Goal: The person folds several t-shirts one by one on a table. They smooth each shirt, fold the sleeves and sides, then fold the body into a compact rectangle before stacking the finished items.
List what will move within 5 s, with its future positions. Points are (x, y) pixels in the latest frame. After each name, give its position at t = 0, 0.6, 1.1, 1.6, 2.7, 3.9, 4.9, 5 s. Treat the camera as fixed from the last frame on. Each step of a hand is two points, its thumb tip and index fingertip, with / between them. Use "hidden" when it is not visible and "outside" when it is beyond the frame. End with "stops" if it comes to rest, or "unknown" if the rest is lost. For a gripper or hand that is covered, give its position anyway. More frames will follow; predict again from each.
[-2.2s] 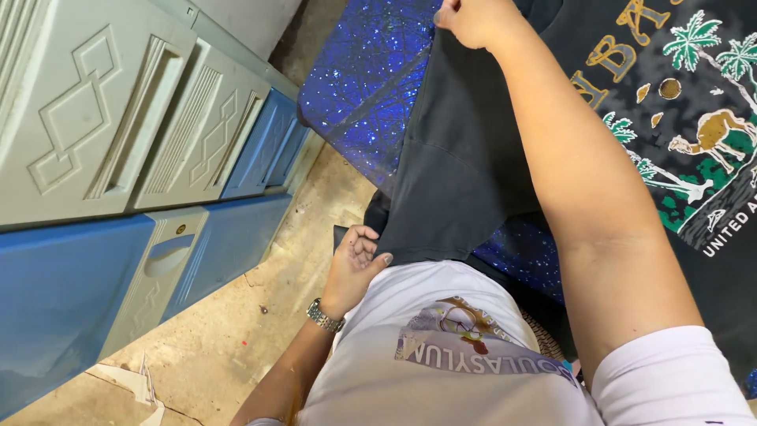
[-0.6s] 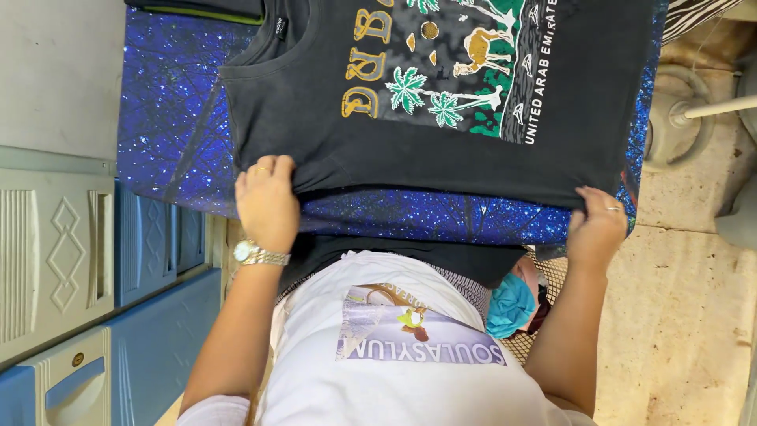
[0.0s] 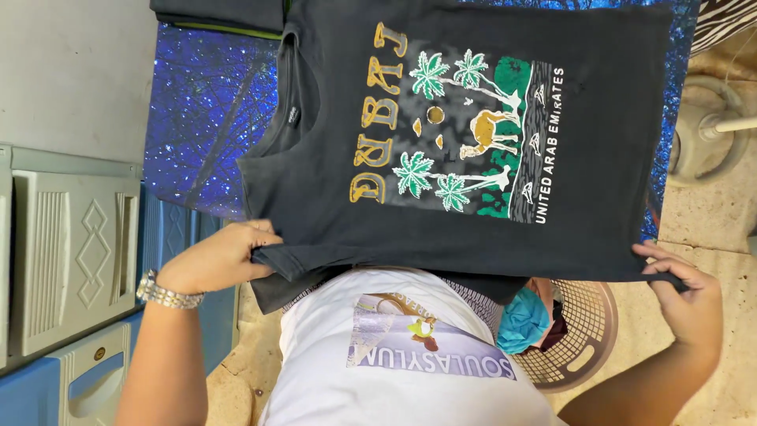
black Dubai print t-shirt: (450, 142) (448, 96) (447, 98) (447, 99) (454, 100) (442, 105) (441, 96) (442, 97)
left hand: (271, 270)/(285, 246) (272, 67)/(259, 87) (237, 141)/(221, 158) (255, 149)/(222, 134) (331, 170)/(286, 119) (311, 116)/(260, 73) (287, 102)/(244, 77) (281, 98)/(245, 78)
right hand: (651, 276)/(643, 276) (643, 150)/(628, 158) (651, 184)/(643, 189) (643, 166)/(655, 175) (309, 161)/(287, 120) (335, 111)/(343, 63) (335, 146)/(307, 138) (335, 151)/(302, 142)

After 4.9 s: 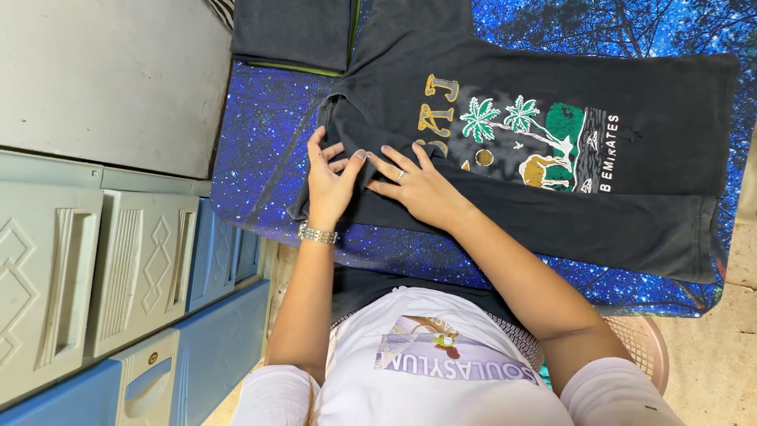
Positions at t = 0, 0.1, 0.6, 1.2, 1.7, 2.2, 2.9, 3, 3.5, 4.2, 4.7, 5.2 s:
black Dubai print t-shirt: (503, 151) (504, 152) (504, 152) (522, 151) (538, 150) (557, 156) (554, 151) (554, 154) (526, 160) (512, 165) (523, 189) (527, 198)
left hand: (358, 154)/(321, 129) (352, 149)/(321, 130) (364, 168)/(360, 139) (361, 180)/(333, 140) (489, 178)/(502, 162) (530, 203)/(531, 182) (541, 260)/(557, 217) (539, 253)/(552, 208) (409, 60)/(403, 36) (382, 16)/(360, 7) (355, 119)/(353, 105) (338, 200)/(331, 182)
right hand: (397, 193)/(372, 185) (397, 198)/(368, 188) (390, 199)/(383, 161) (395, 231)/(401, 184) (728, 218)/(741, 197) (756, 234)/outside (670, 227)/(728, 214) (674, 226)/(725, 215) (718, 102)/(737, 61) (735, 98)/(738, 90) (751, 181)/(746, 181) (720, 245)/(730, 237)

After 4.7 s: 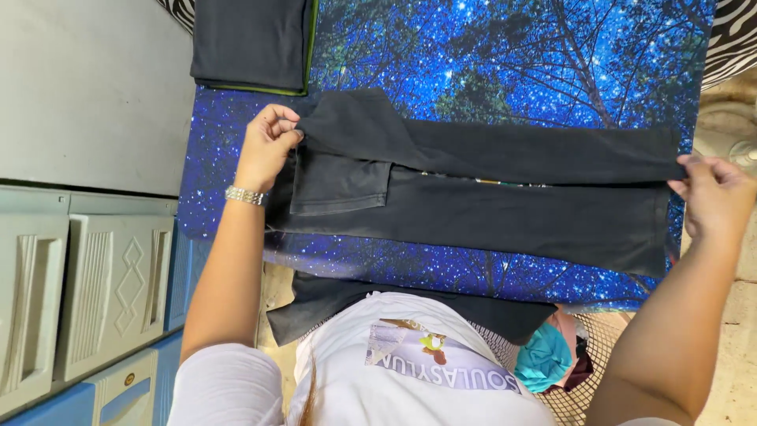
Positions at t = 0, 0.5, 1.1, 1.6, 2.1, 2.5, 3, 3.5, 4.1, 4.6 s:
black Dubai print t-shirt: (473, 187) (475, 194) (466, 192) (462, 181) (464, 188) (467, 186) (479, 192) (487, 184) (497, 177) (520, 186)
left hand: (300, 129)/(296, 116) (288, 209)/(281, 191) (311, 209)/(296, 192) (313, 211)/(293, 195) (306, 200)/(291, 188) (326, 196)/(318, 184) (323, 136)/(307, 121) (451, 168)/(452, 141) (523, 216)/(530, 213) (519, 195)/(517, 149)
right hand: (691, 165)/(687, 165) (667, 228)/(675, 219) (300, 136)/(307, 128) (302, 120)/(320, 124) (388, 179)/(407, 182) (395, 181)/(407, 154) (500, 177)/(522, 150) (549, 171)/(588, 144) (705, 167)/(753, 155) (589, 190)/(616, 160)

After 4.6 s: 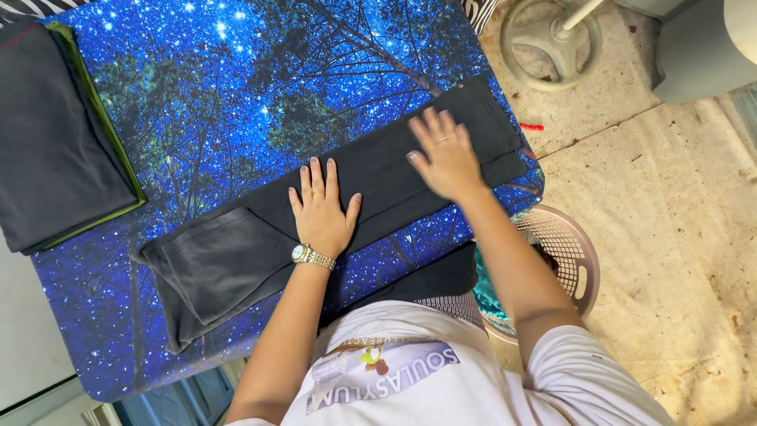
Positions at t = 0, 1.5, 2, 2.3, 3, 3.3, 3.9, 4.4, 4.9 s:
black Dubai print t-shirt: (355, 189) (350, 197) (337, 202) (273, 226) (352, 203) (356, 194) (358, 192) (360, 191) (336, 208)
left hand: (358, 198)/(329, 163) (204, 308)/(179, 305) (276, 314)/(271, 310) (319, 237)/(301, 210) (340, 303)/(340, 274) (324, 289)/(323, 267) (261, 190)/(252, 175) (280, 194)/(246, 179) (269, 286)/(274, 263)
right hand: (411, 158)/(415, 122) (198, 306)/(190, 278) (173, 296)/(170, 286) (97, 326)/(84, 302) (381, 195)/(379, 172) (409, 173)/(405, 158) (411, 134)/(432, 133) (417, 120)/(436, 119) (389, 241)/(370, 206)

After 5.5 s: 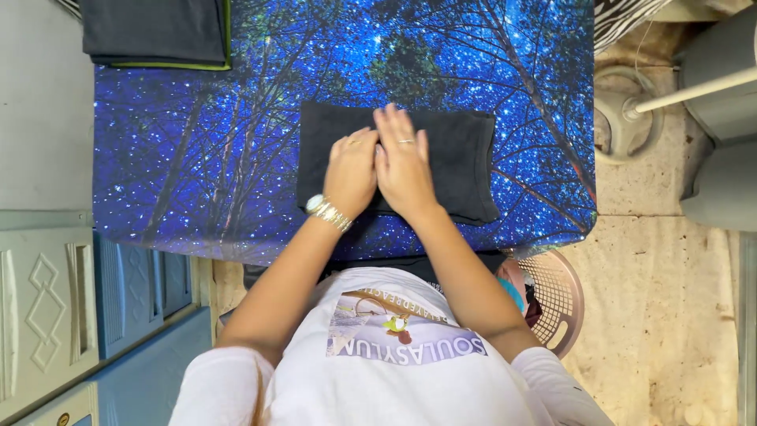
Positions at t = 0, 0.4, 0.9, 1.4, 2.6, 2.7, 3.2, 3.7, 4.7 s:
black Dubai print t-shirt: (396, 162) (385, 159) (381, 154) (382, 154) (394, 175) (382, 169) (346, 131) outside outside
left hand: (378, 148)/(379, 129) (344, 142)/(312, 103) (312, 136)/(304, 100) (317, 142)/(278, 110) (375, 166)/(381, 155) (336, 115)/(329, 89) (299, 106)/(283, 96) (163, 68)/(187, 47) outside
right hand: (379, 148)/(384, 111) (433, 147)/(453, 118) (424, 171)/(446, 140) (439, 169)/(466, 142) (307, 229)/(292, 205) (302, 206)/(283, 181) (288, 236)/(265, 227) (387, 67)/(325, 45) outside

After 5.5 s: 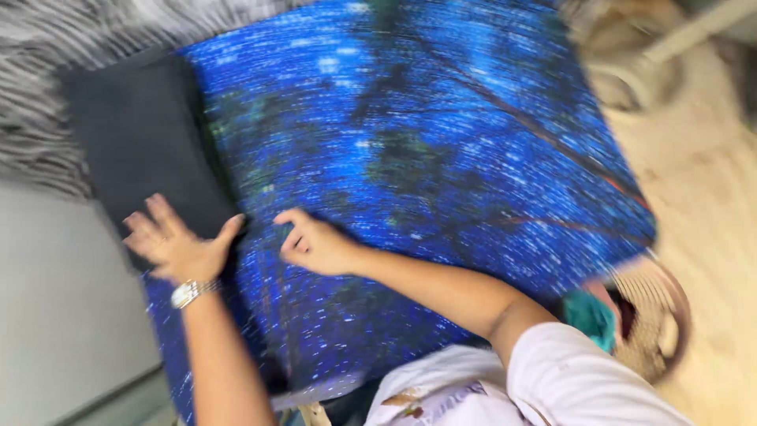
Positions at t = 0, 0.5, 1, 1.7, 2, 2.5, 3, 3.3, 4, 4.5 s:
black Dubai print t-shirt: (148, 160) (161, 172) stops
turquoise t-shirt: (588, 317) (588, 317) (579, 296) (639, 298) (591, 309) (554, 249) (365, 164) (420, 191) (397, 218) (371, 265)
left hand: (241, 223)/(151, 196) (507, 281)/(518, 254) (560, 319)/(563, 304) (589, 383)/(593, 341) (552, 343)/(555, 311) (363, 236)/(347, 211) (272, 327)/(267, 315) (359, 345)/(334, 315) (396, 297)/(387, 289) (195, 350)/(185, 361)
right hand: (287, 255)/(281, 222) (586, 266)/(591, 256) (581, 318)/(630, 336) (607, 318)/(603, 319) (649, 383)/(694, 343) (722, 179)/(710, 165) (614, 135)/(598, 125) (533, 282)/(520, 248) (491, 350)/(490, 285) (551, 208)/(545, 202)

